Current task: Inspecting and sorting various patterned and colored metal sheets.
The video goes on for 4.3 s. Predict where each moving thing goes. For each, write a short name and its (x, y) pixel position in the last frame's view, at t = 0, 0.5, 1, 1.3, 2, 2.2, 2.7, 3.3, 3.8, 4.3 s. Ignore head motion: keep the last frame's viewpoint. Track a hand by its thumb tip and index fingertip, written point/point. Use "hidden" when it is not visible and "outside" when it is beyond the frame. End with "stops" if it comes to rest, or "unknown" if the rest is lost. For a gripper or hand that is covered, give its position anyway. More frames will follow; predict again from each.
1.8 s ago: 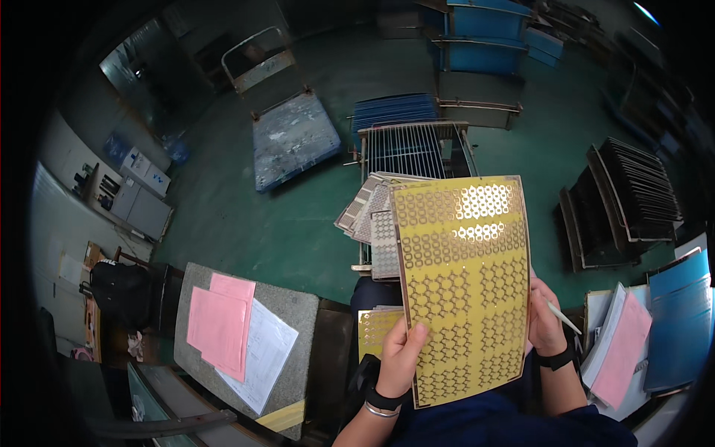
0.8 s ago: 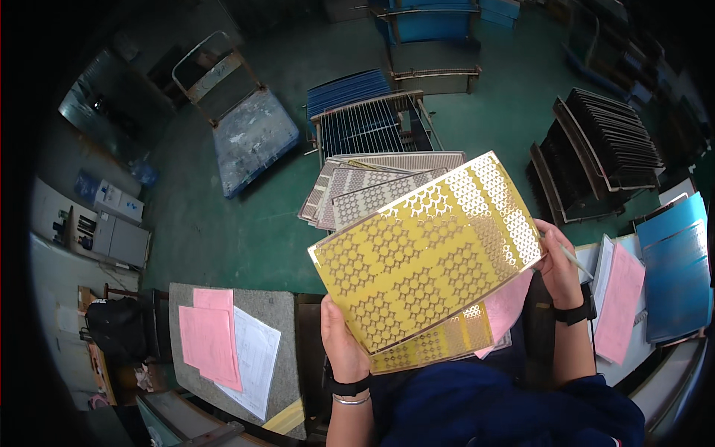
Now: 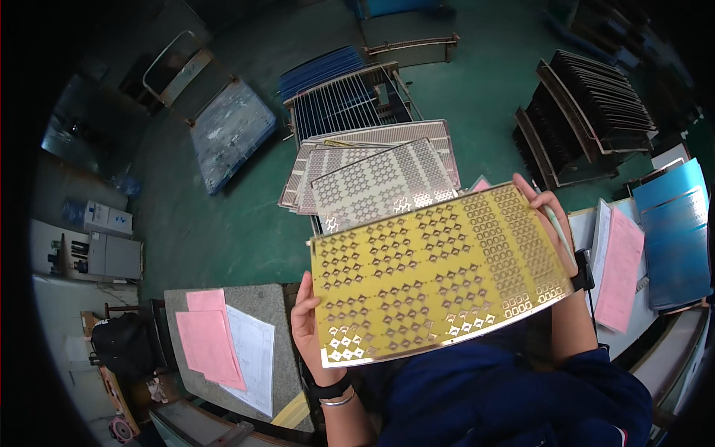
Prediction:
yellow patterned sheet: (438, 275) (439, 328) stops
pale gray copper-patterned sheet: (383, 186) (383, 186) (380, 189) (385, 182) (367, 225) (390, 232) (400, 240) (413, 233) (424, 223) (426, 258)
pale green pen-shaped tool: (560, 232) (515, 253) (454, 210) (471, 218) (530, 247) (533, 255) (531, 264) (542, 260) (546, 257) hidden
left hand: (324, 310)/(317, 300) (311, 318)/(315, 310) (330, 244)/(319, 236) (316, 241)/(316, 230) (332, 271)/(340, 248) (330, 273)/(350, 248) (326, 276)/(352, 247) (341, 277)/(364, 252) (338, 284)/(364, 257) (364, 274)/(356, 256)
right hand: (532, 209)/(534, 208) (494, 233)/(487, 227) (459, 205)/(449, 190) (481, 183)/(473, 176) (497, 227)/(474, 225) (494, 227)/(474, 230) (493, 236)/(475, 236) (505, 225)/(484, 227) (516, 216)/(498, 206) (499, 213)/(493, 206)

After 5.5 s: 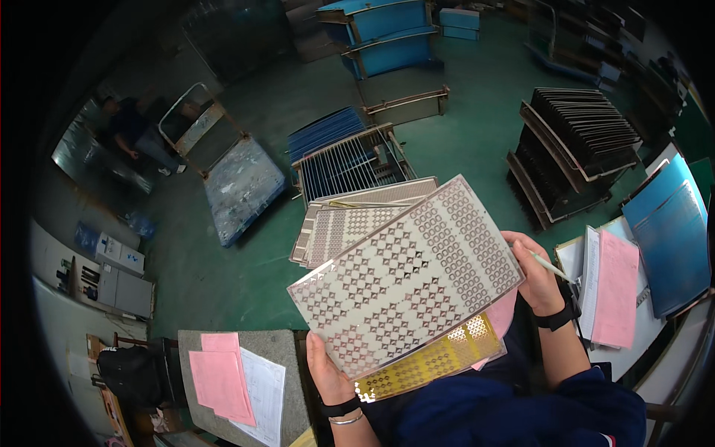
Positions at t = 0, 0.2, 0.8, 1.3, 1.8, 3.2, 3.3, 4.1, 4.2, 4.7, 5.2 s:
pale gray copper-patterned sheet: (409, 276) (411, 282) (418, 285) (411, 285) (413, 292) (420, 301) (418, 300) (430, 333) stops
pale gray copper-patterned sheet: (349, 229) (349, 229) (349, 229) (349, 229) (349, 229) (349, 229) (349, 229) (370, 237) (369, 237) (367, 251) (377, 261)
pale green pen-shaped tool: (550, 266) (543, 273) (539, 273) (543, 271) (539, 263) (550, 263) (547, 265) (433, 223) (432, 222) (426, 222) (479, 254)
left hand: (313, 335)/(323, 317) (309, 337)/(317, 320) (311, 333)/(318, 317) (311, 333)/(319, 318) (331, 336)/(331, 318) (333, 346)/(327, 331) (328, 347)/(325, 332) (414, 312)/(414, 295) (422, 318)/(422, 299) (363, 293)/(359, 288) (340, 297)/(335, 280)
right hand: (518, 241)/(499, 235) (511, 250)/(494, 245) (508, 251)/(492, 247) (514, 251)/(500, 245) (516, 249)/(503, 242) (526, 246)/(522, 235) (523, 249)/(518, 240) (427, 218)/(427, 205) (427, 215)/(426, 202) (417, 219)/(419, 213) (447, 249)/(433, 250)

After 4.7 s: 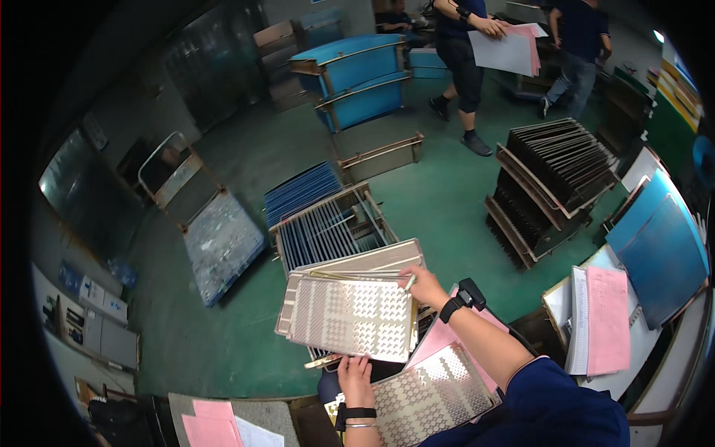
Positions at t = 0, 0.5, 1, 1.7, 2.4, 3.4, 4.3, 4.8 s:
pale gray copper-patterned sheet: (352, 317) (363, 336) (398, 353) (387, 353) (396, 336) (415, 319) (394, 328) (381, 269)
pale green pen-shaped tool: (409, 284) (465, 318) (484, 333) (494, 338) (506, 344) (536, 311) (529, 309) (515, 316)
left hand: (352, 359)/(348, 354) (331, 373)/(324, 355) (332, 374)/(341, 351) (336, 384)/(346, 362) (341, 386)/(346, 364) (312, 368)/(316, 349) (290, 356)/(272, 334) (342, 335)/(349, 307)
right hand: (399, 282)/(401, 275) (432, 317)/(419, 318) (450, 318)/(435, 315) (459, 321)/(445, 312) (471, 327)/(457, 317) (506, 290)/(488, 285) (496, 290)/(480, 272) (484, 296)/(467, 277)

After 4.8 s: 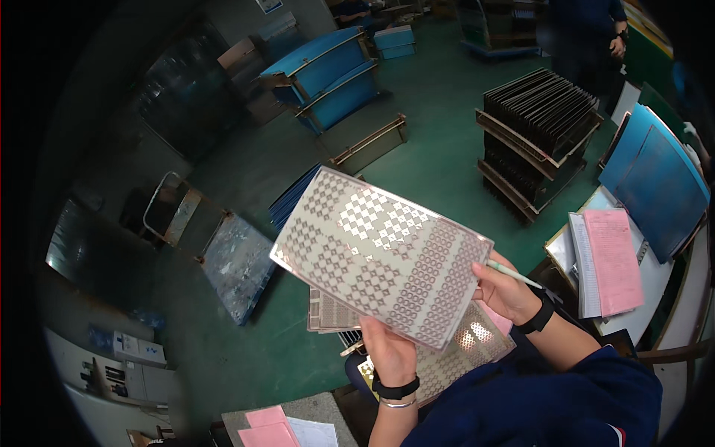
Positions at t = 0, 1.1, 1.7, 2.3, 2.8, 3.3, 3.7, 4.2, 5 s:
pale gray copper-patterned sheet: (382, 255) (499, 275) (524, 260) (455, 260) (398, 277) (410, 296) (401, 324) (407, 358) (442, 361)
pale green pen-shaped tool: (513, 274) (535, 269) (532, 273) (545, 277) (537, 278) (548, 267) (546, 276) (491, 311) (423, 287)
left hand: (363, 318)/(365, 293) (372, 308)/(393, 289) (369, 309)/(387, 290) (381, 325)/(398, 309) (363, 336)/(373, 319) (328, 352)/(332, 340) (336, 358)/(333, 346) (367, 379)/(367, 374) (381, 325)/(380, 322)
right hand: (480, 260)/(463, 246) (494, 253)/(479, 258) (491, 257)/(477, 257) (504, 267)/(485, 264) (502, 252)/(485, 240) (515, 251)/(504, 244) (513, 261)/(515, 254) (486, 309)/(476, 311) (425, 282)/(414, 275)

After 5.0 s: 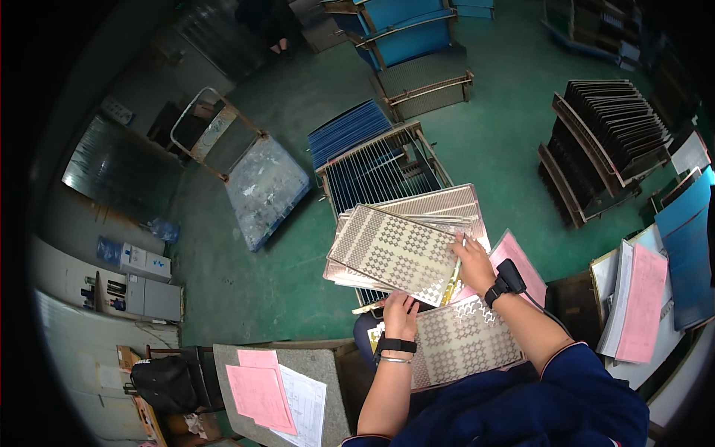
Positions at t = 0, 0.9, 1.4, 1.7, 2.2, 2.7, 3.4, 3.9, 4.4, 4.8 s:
pale gray copper-patterned sheet: (395, 253) (499, 281) (487, 304) (482, 312) (453, 375) (513, 382) (465, 352) (466, 320) (459, 318) (463, 337)
pale green pen-shaped tool: (458, 264) (552, 269) (565, 269) (566, 276) (567, 308) (568, 315) (564, 287) (576, 289) (618, 269) (620, 279)
left hand: (404, 293)/(403, 288) (394, 305)/(402, 282) (396, 310)/(407, 286) (398, 315)/(413, 297) (383, 320)/(408, 322) (374, 319)/(400, 323) (393, 304)/(376, 280) (380, 337)/(405, 306) (373, 331)/(398, 307) (361, 327)/(387, 311)
right hand: (461, 258)/(452, 248) (520, 239)/(502, 235) (527, 239)/(512, 234) (536, 243)/(519, 229) (541, 279)/(521, 257) (543, 287)/(523, 265) (539, 264)/(524, 248) (549, 252)/(537, 232) (595, 236)/(580, 221) (591, 247)/(573, 238)

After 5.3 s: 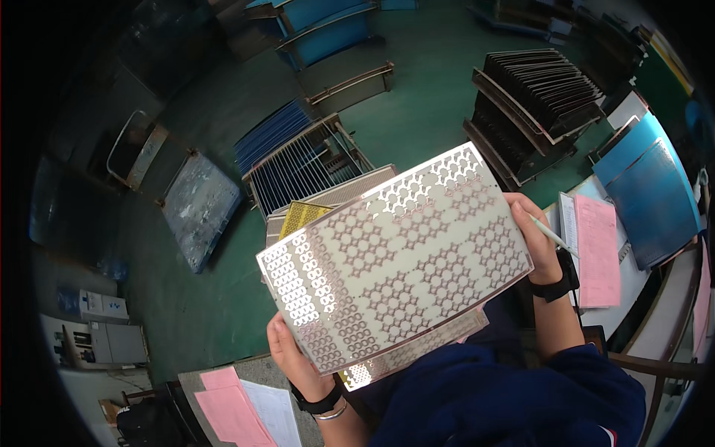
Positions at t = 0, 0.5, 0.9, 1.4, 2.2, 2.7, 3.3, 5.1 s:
pale gray copper-patterned sheet: (397, 256) (398, 258) (389, 264) (391, 273) (392, 267) (399, 279) (396, 317) (402, 322)
pale green pen-shaped tool: (552, 235) (547, 241) (533, 235) (531, 233) (538, 235) (534, 239) (501, 282) hidden
left hand: (274, 325)/(290, 309) (273, 325)/(284, 308) (272, 326)/(286, 306) (282, 322)/(301, 302) (285, 325)/(297, 308) (299, 329)/(291, 316) (324, 355)/(320, 343) (319, 339)/(322, 331)
right hand: (516, 203)/(494, 200) (511, 206)/(489, 204) (495, 207)/(479, 207) (496, 208)/(482, 209) (507, 205)/(490, 201) (506, 216)/(507, 212) (473, 268)/(464, 261) (527, 357)/(524, 357)

